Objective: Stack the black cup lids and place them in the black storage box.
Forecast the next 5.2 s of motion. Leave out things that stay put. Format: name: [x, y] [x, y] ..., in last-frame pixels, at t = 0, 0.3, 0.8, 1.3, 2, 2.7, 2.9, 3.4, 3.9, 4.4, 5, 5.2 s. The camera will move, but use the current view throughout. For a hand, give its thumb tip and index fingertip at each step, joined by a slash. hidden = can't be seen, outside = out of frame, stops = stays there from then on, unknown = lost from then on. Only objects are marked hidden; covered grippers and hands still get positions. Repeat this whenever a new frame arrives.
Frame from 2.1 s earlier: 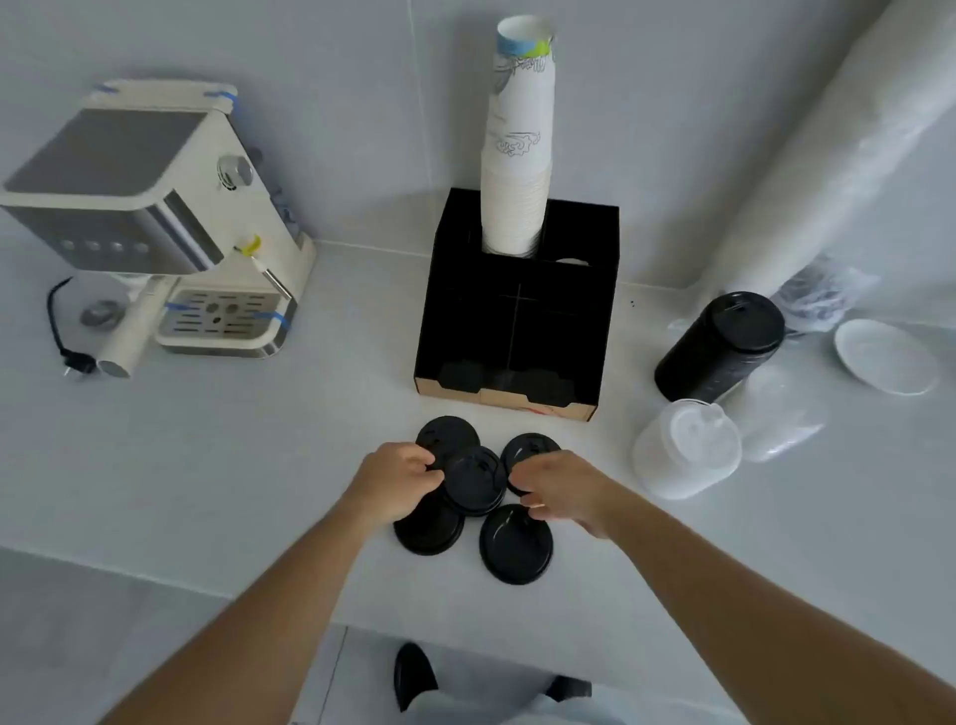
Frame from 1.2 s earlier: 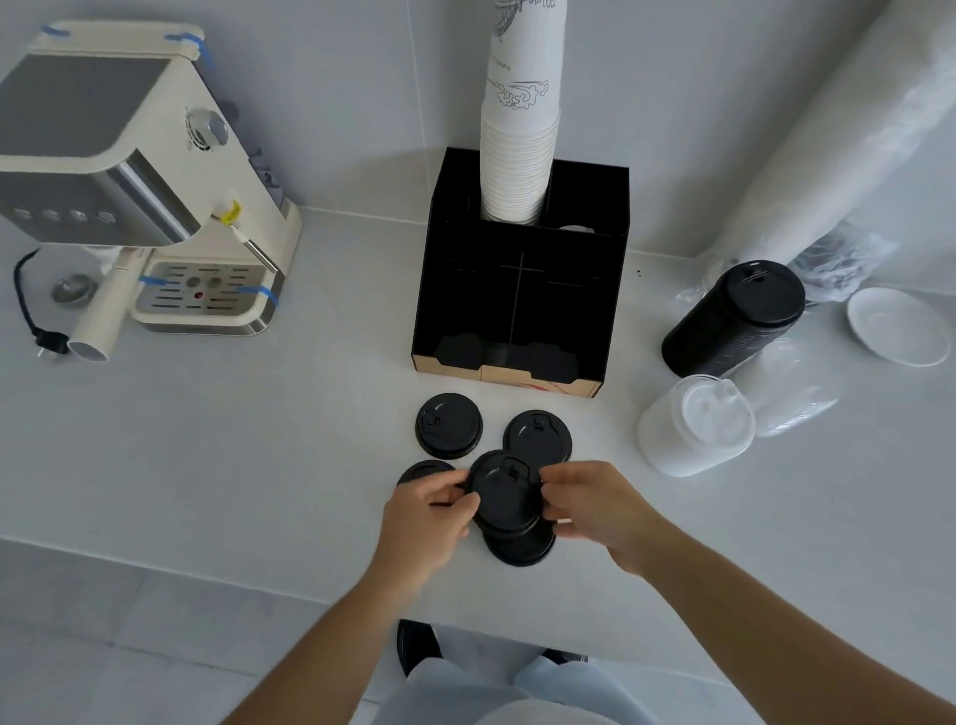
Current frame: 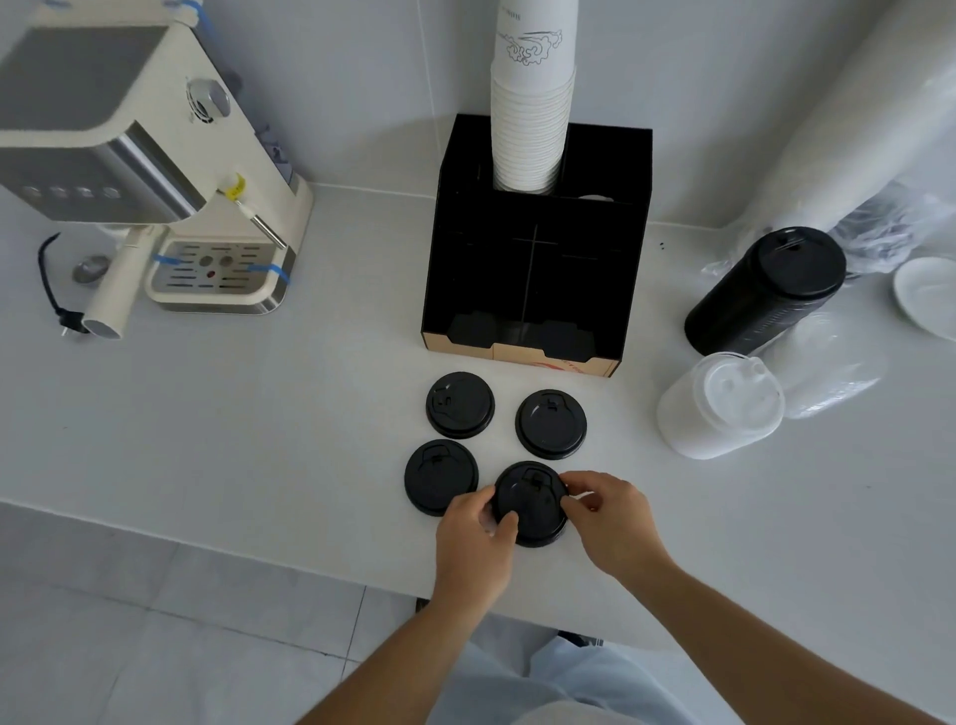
black cup lid: [530, 501] [535, 505] [533, 504] [518, 514] [444, 490] [434, 472] [434, 471] [441, 488] [534, 440] [556, 421] stops
left hand: [513, 510]/[511, 497] [510, 506]/[504, 501] [505, 513]/[510, 510] [491, 509]/[484, 502] [416, 479]/[415, 471] [406, 458]/[412, 479] [401, 460]/[405, 478] [415, 491]/[406, 508] [509, 432]/[497, 422] [530, 407]/[525, 397] [531, 414]/[532, 406] [533, 422]/[530, 430]
right hand: [570, 501]/[554, 487] [573, 499]/[560, 489] [566, 491]/[561, 487] [545, 492]/[541, 487] [458, 460]/[459, 443] [455, 454]/[458, 443] [456, 455]/[459, 450] [457, 461]/[462, 465] [560, 423]/[560, 413] [581, 414]/[583, 407] [577, 416]/[573, 419] [577, 417]/[576, 416]

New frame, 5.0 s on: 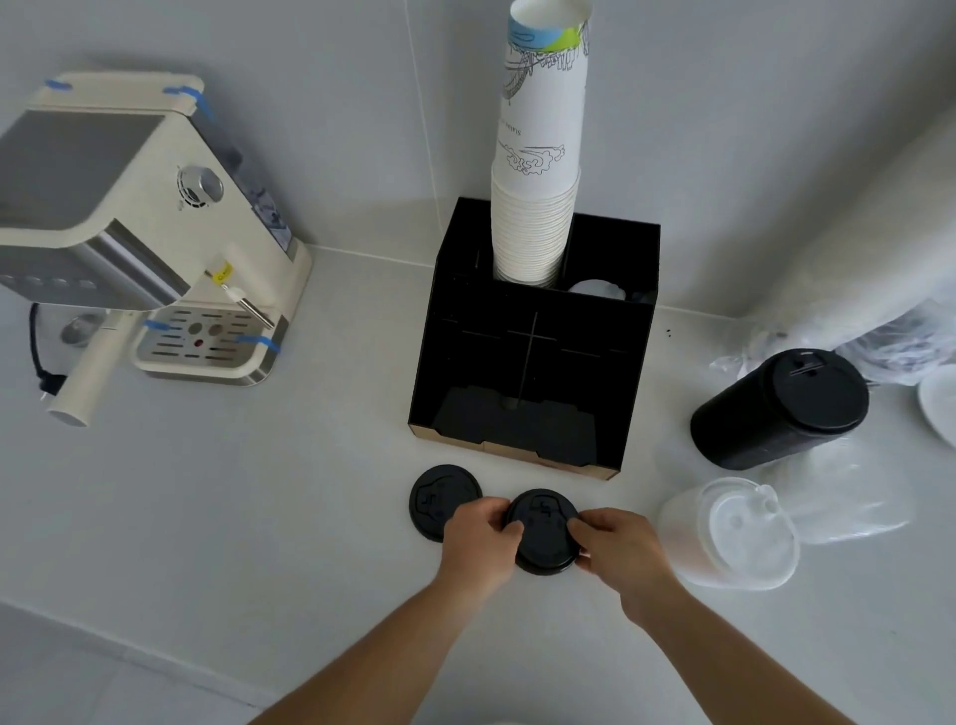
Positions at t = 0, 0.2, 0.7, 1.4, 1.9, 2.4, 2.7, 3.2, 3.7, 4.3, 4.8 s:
black cup lid: [542, 529] [542, 531] [505, 525] [442, 501] [439, 517] [442, 522] [441, 536] [439, 545] [457, 431] [462, 388] [471, 392]
left hand: [519, 525]/[519, 524] [520, 534]/[517, 542] [481, 558]/[470, 541] [431, 536]/[419, 539] [414, 540]/[407, 538] [415, 543]/[407, 537] [408, 541]/[404, 536] [406, 564]/[417, 565] [422, 447]/[415, 430] [421, 369]/[445, 380] [420, 327]/[453, 363]
right hand: [570, 524]/[566, 527] [570, 528]/[569, 527] [517, 500]/[517, 484] [444, 475]/[430, 453] [439, 495]/[436, 476] [443, 502]/[444, 486] [448, 514]/[460, 519] [447, 535]/[461, 520] [478, 428]/[478, 410] [466, 331]/[480, 356] [476, 328]/[470, 362]

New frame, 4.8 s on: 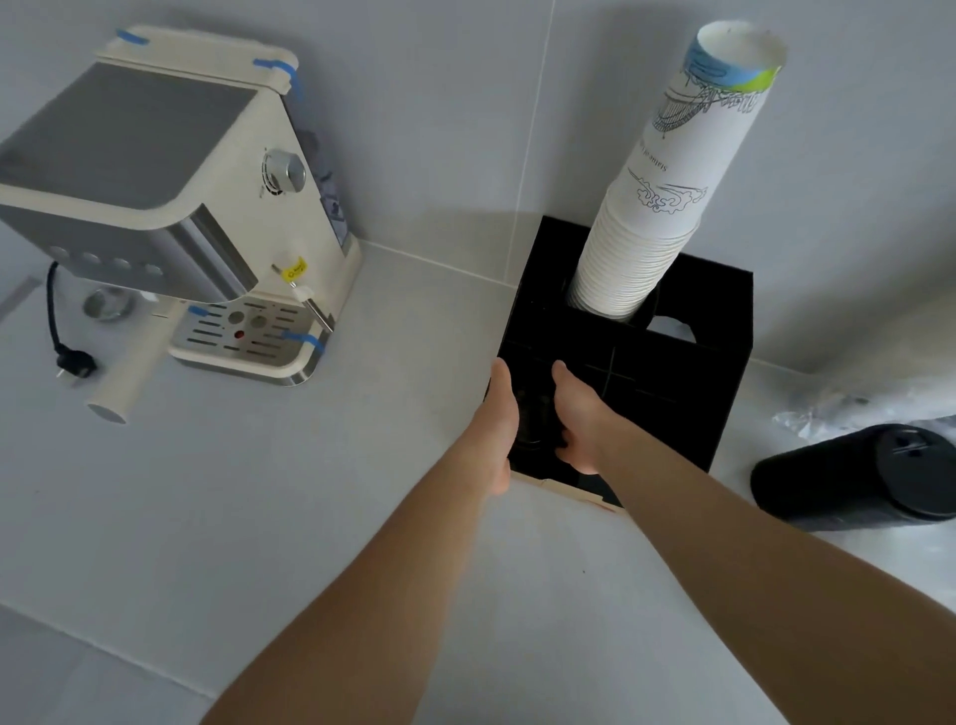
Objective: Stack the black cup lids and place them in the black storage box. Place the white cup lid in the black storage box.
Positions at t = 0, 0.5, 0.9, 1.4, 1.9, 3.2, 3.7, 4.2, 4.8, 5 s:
stack of white cup lids: [824, 609] [824, 609] [824, 609] [824, 609] [824, 609] [832, 616] [815, 491] [808, 337] [757, 264] [746, 271]
left hand: [504, 354]/[520, 391] [486, 358]/[498, 397] [447, 389]/[501, 415] [551, 490]/[597, 509] [769, 600]/[731, 583] [856, 613]/[809, 576] [818, 477]/[799, 458] [855, 341]/[758, 319] [768, 249]/[739, 251] [768, 252]/[736, 266]
right hand: [554, 359]/[534, 391] [570, 362]/[564, 390] [636, 403]/[604, 410] [938, 605]/[873, 583] outside [925, 652]/[847, 605] [907, 526]/[829, 495] [880, 329]/[836, 330] [821, 238]/[824, 222] [797, 257]/[795, 234]

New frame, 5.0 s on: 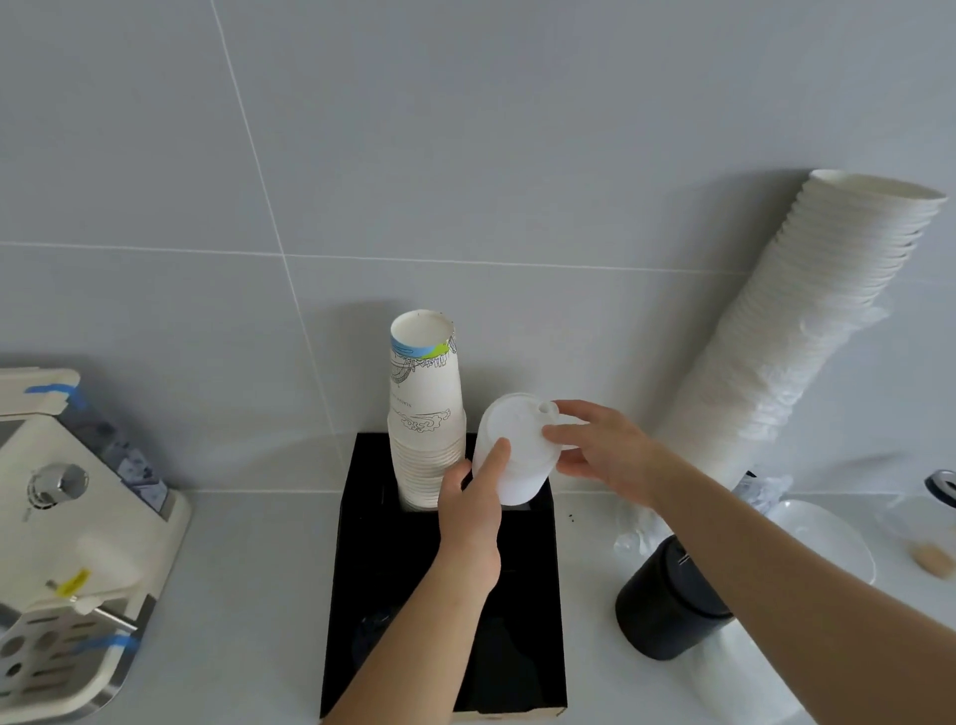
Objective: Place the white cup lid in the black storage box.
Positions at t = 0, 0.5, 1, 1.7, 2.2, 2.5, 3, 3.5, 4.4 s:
stack of white cup lids: [517, 447] [515, 452] [511, 460] [508, 470] stops
left hand: [510, 442]/[503, 450] [507, 435]/[502, 447] [494, 453]/[489, 459] [512, 486]/[519, 497] [503, 522]/[507, 522] [500, 600]/[518, 586] [614, 710]/[628, 714] [742, 675]/[707, 674] [758, 681]/[758, 667]
right hand: [539, 434]/[537, 412] [535, 436]/[534, 418] [526, 447]/[532, 430] [523, 474]/[531, 448] [565, 508]/[570, 480] [677, 569]/[666, 548] [878, 701]/[857, 687] [821, 648]/[803, 642] [776, 653]/[758, 650]

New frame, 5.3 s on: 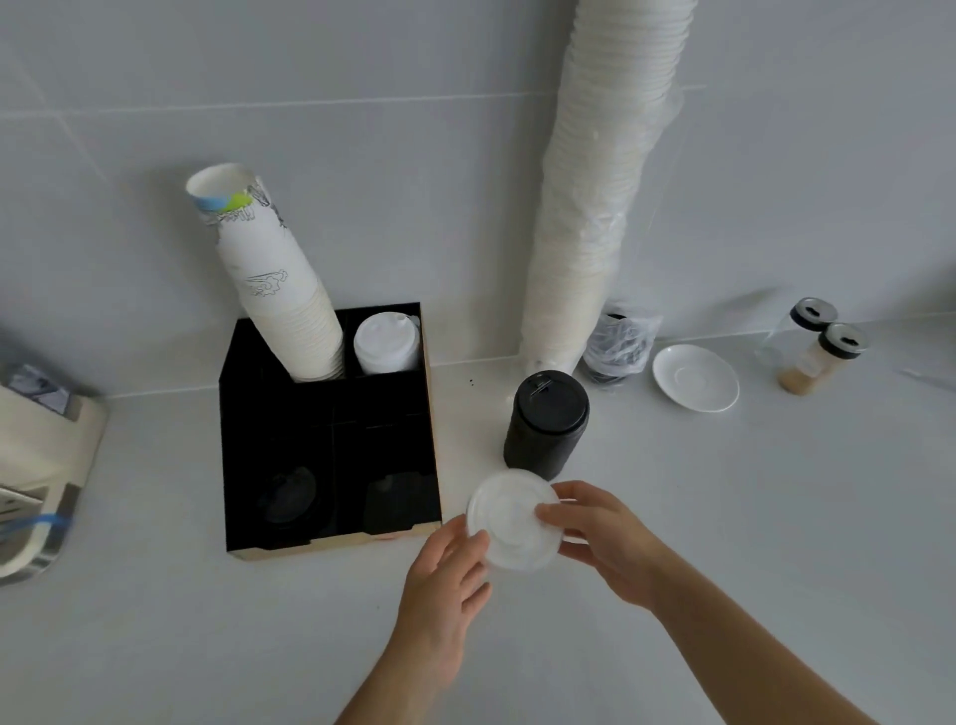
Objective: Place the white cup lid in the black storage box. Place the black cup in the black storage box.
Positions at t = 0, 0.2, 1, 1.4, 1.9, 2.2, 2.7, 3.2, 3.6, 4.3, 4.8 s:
stack of translucent cup lids: [515, 519] [478, 516] [379, 473] stops
left hand: [486, 534]/[478, 518] [439, 537]/[427, 512] [353, 503]/[354, 480] [355, 495]/[355, 483] [369, 491]/[370, 487] [372, 492]/[376, 480] [354, 503]/[345, 507] [375, 491]/[391, 486] [470, 447]/[468, 449] [525, 396]/[518, 380] [533, 393]/[534, 403]
right hand: [535, 515]/[534, 502] [493, 513]/[492, 495] [366, 449]/[369, 442] [365, 445]/[363, 443] [388, 455]/[385, 433] [386, 468]/[397, 441] [422, 460]/[429, 445] [561, 413]/[548, 408] [574, 398]/[579, 388] [567, 399]/[564, 402] [558, 394]/[553, 393]

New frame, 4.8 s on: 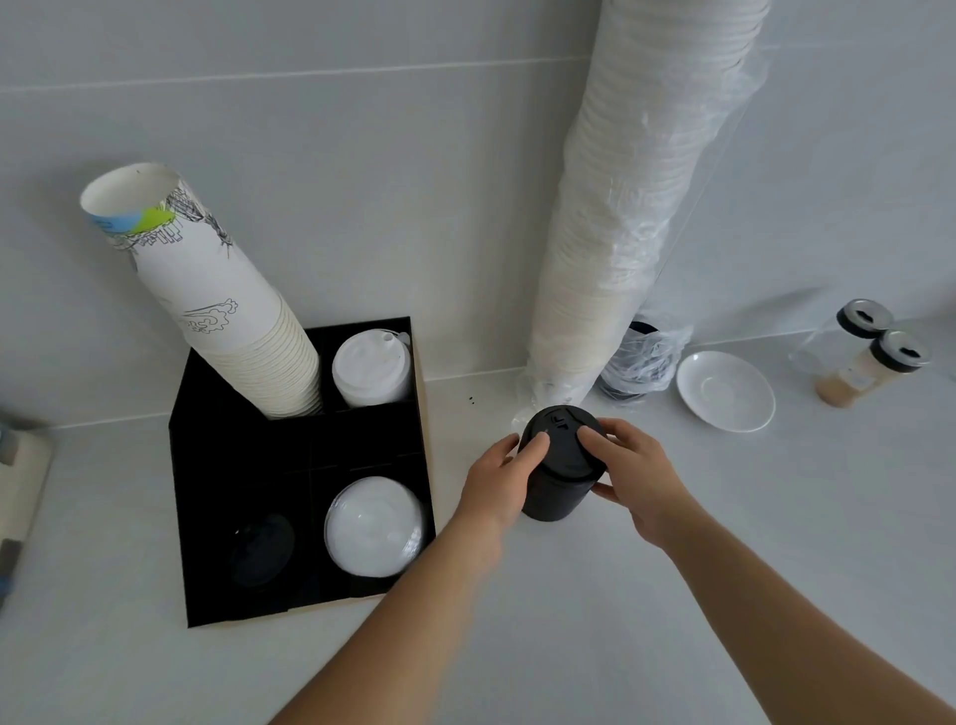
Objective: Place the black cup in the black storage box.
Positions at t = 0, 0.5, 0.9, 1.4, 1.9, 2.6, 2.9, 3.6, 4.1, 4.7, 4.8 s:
black cup (tall stack of black lids): [560, 462] [569, 459] [574, 472] [559, 500] [432, 536] [228, 541] [222, 526] [228, 521] [233, 520] [218, 526] [217, 524]
left hand: [552, 435]/[552, 441] [516, 456]/[530, 478] [537, 463]/[544, 481] [503, 500]/[521, 515] [362, 552]/[390, 563] [124, 609]/[193, 575] [129, 580]/[189, 558] [142, 542]/[213, 521] [159, 534]/[225, 511] [194, 523]/[204, 504] [191, 520]/[197, 509]
right hand: [580, 431]/[574, 427] [603, 432]/[591, 427] [604, 447]/[592, 438] [595, 469]/[578, 455] [464, 498]/[442, 484] [222, 499]/[218, 486] [211, 484]/[206, 482] [211, 485]/[228, 482] [209, 485]/[232, 475] [226, 499]/[246, 489] [229, 498]/[241, 487]

